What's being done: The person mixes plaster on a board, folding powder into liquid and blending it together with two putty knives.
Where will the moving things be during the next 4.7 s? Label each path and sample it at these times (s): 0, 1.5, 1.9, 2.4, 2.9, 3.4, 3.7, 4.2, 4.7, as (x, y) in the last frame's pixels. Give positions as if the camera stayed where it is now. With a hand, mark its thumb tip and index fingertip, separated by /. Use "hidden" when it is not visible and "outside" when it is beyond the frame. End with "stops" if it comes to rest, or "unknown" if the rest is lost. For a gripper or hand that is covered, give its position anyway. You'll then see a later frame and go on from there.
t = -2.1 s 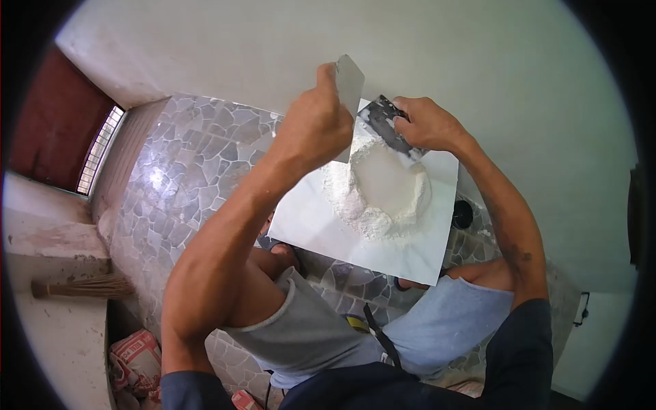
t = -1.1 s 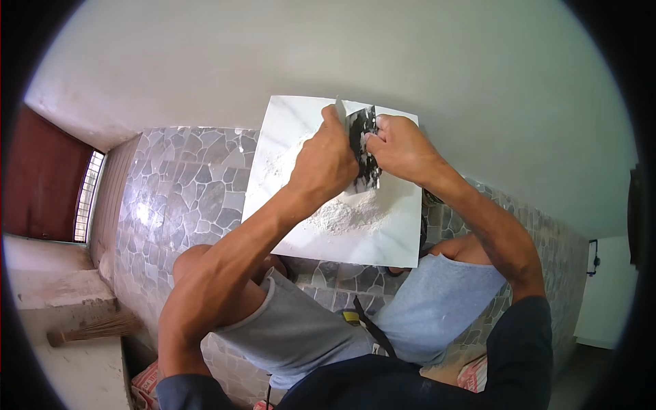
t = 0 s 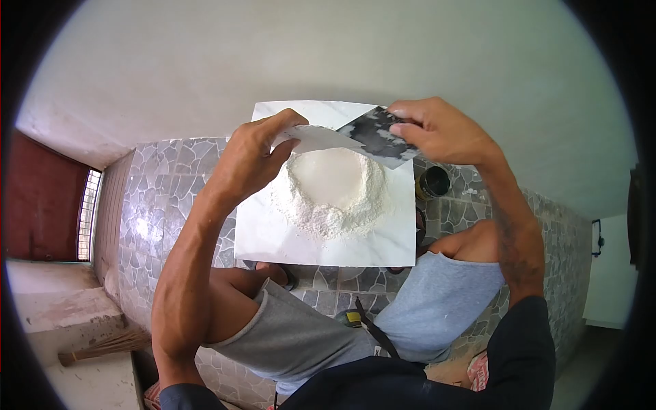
light gray putty knife: (320, 138) (231, 85) (231, 89) (237, 96) (249, 98) (258, 98) (273, 112) (279, 116) (266, 111)
dark plaster-stained putty knife: (377, 136) (324, 118) (315, 120) (342, 109) (363, 124) (342, 125) (402, 154) (396, 188) (398, 179)
left hand: (299, 143)/(301, 126) (226, 93)/(213, 71) (223, 98)/(212, 77) (230, 102)/(219, 78) (242, 102)/(232, 80) (252, 102)/(240, 75) (266, 113)/(254, 84) (272, 118)/(261, 88) (258, 114)/(249, 85)
right hand: (394, 129)/(387, 129) (310, 104)/(300, 105) (301, 108)/(291, 111) (349, 103)/(343, 101) (364, 111)/(357, 110) (351, 116)/(345, 108) (408, 137)/(404, 136) (407, 181)/(402, 177) (408, 168)/(403, 163)

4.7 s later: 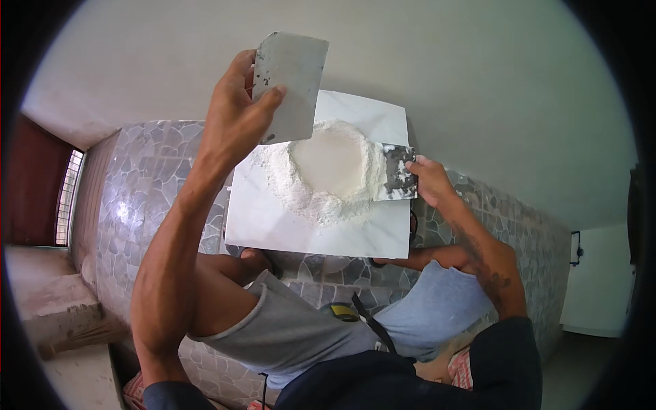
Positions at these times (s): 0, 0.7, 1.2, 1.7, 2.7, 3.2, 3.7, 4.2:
light gray putty knife: (288, 86) (263, 75) (249, 75) (244, 78) (272, 89) (269, 86) (265, 87) (269, 84)
dark plaster-stained putty knife: (396, 172) (360, 111) (322, 106) (335, 100) (388, 178) (379, 152) (402, 164) (388, 148)
left hand: (281, 87)/(272, 58) (257, 74)/(243, 48) (242, 78)/(230, 52) (237, 78)/(226, 53) (265, 88)/(252, 59) (260, 86)/(249, 58) (256, 87)/(244, 59) (264, 85)/(247, 53)
right hand: (406, 162)/(401, 158) (360, 98)/(355, 96) (321, 96)/(312, 92) (349, 92)/(345, 86) (395, 167)/(394, 165) (385, 140)/(389, 138) (407, 152)/(400, 150) (390, 134)/(395, 117)

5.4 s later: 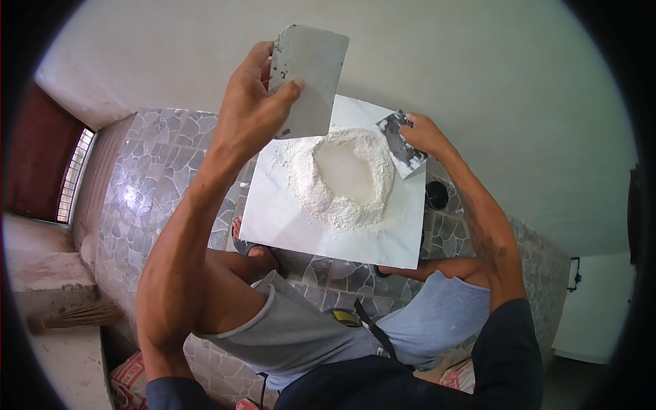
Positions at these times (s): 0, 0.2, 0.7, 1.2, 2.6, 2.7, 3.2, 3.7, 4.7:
light gray putty knife: (305, 81) (306, 82) (293, 79) (268, 69) (226, 62) (227, 65) (229, 68) (240, 63) (240, 74)
dark plaster-stained putty knife: (402, 143) (393, 141) (378, 114) (344, 111) (262, 170) (270, 171) (288, 156) (323, 139) (271, 202)
left hand: (302, 80)/(290, 48) (299, 80)/(288, 50) (285, 81)/(278, 51) (259, 73)/(250, 44) (210, 46)/(197, 26) (210, 45)/(199, 25) (219, 54)/(208, 29) (233, 59)/(212, 34) (226, 60)/(210, 37)
right hand: (403, 128)/(401, 123) (397, 131)/(397, 124) (385, 105)/(376, 92) (339, 100)/(332, 98) (268, 156)/(255, 161) (274, 157)/(261, 161) (304, 137)/(289, 144) (352, 127)/(334, 128) (265, 221)/(272, 217)

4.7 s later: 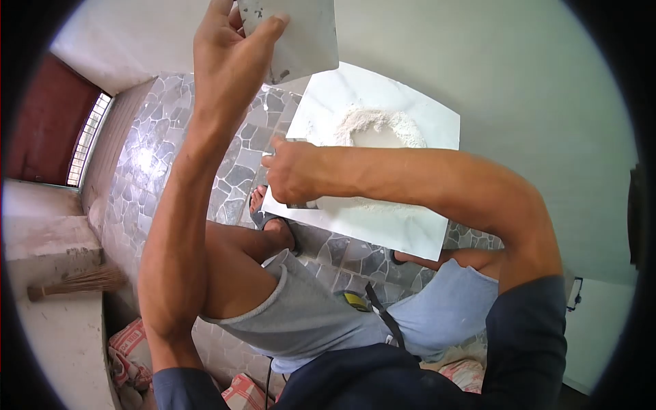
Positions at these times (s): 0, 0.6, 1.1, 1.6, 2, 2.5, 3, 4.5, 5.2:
light gray putty knife: (292, 31) (294, 43) (298, 35) (315, 35) (357, 62) (434, 110) (411, 105) (446, 172) (429, 129)
dark plaster-stained putty knife: (301, 174) (325, 177) (342, 138) (377, 119) (414, 103) (445, 117) (453, 204) (428, 201) (404, 236)
left hand: (279, 13)/outside (282, 11)/outside (286, 11)/outside (311, 22)/outside (352, 60)/(343, 30) (427, 122)/(423, 91) (406, 103)/(409, 76) (431, 176)/(445, 158) (413, 133)/(425, 113)
right hand: (293, 193)/(300, 190) (316, 167)/(320, 165) (361, 114)/(346, 121) (404, 106)/(394, 105) (438, 109)/(436, 104) (448, 113)/(449, 124) (466, 205)/(460, 206) (434, 194)/(428, 194) (418, 241)/(408, 240)

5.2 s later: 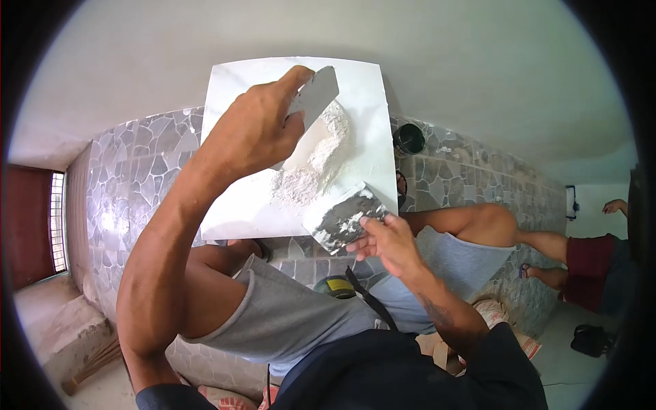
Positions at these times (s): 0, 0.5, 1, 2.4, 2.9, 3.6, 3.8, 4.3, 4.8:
light gray putty knife: (314, 100) (298, 89) (327, 121) (351, 116) (326, 106) (328, 91) (348, 107) (314, 90) (309, 114)
dark plaster-stained putty knife: (346, 218) (320, 205) (342, 174) (365, 153) (383, 154) (394, 120) (369, 129) (381, 167) (370, 218)
left hand: (294, 115)/(303, 85) (284, 105)/(292, 71) (302, 140)/(321, 108) (344, 130)/(341, 101) (318, 112)/(312, 87) (322, 104)/(316, 68) (338, 123)/(335, 84) (303, 107)/(304, 70) (299, 113)/(300, 77)
right hand: (362, 219)/(354, 219) (333, 211)/(320, 212) (354, 177)/(336, 182) (369, 141)/(365, 155) (395, 140)/(403, 119) (417, 134)/(406, 145) (391, 131)/(377, 143) (402, 173)/(395, 183) (381, 231)/(373, 242)

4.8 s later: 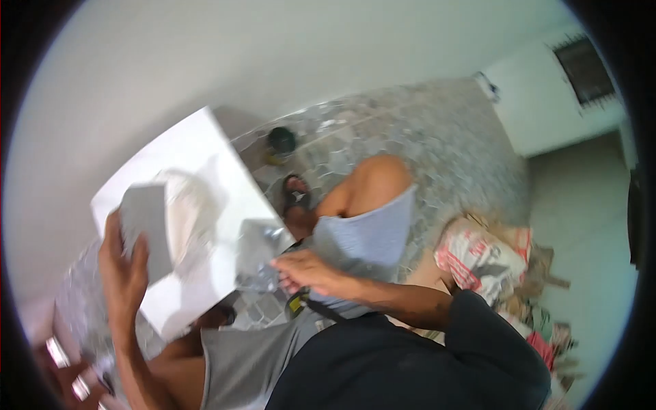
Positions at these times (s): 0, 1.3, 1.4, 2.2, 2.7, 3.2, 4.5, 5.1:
light gray putty knife: (146, 231) (161, 238) (161, 240) (177, 233) (146, 224) (141, 232) (133, 240) (115, 245)
dark plaster-stained putty knife: (259, 255) (235, 253) (232, 252) (214, 230) (232, 270) (199, 290) (190, 303) (168, 285)
left hand: (138, 238)/(123, 208) (150, 246)/(138, 215) (150, 247)/(139, 216) (172, 242)/(165, 214) (142, 237)/(133, 207) (137, 246)/(127, 219) (129, 258)/(122, 227) (111, 262)/(103, 231)
right hand: (274, 260)/(276, 271) (242, 254)/(243, 260) (238, 250)/(240, 257) (218, 229)/(218, 233) (244, 272)/(242, 273) (208, 292)/(209, 299) (200, 311)/(199, 308) (178, 290)/(170, 287)

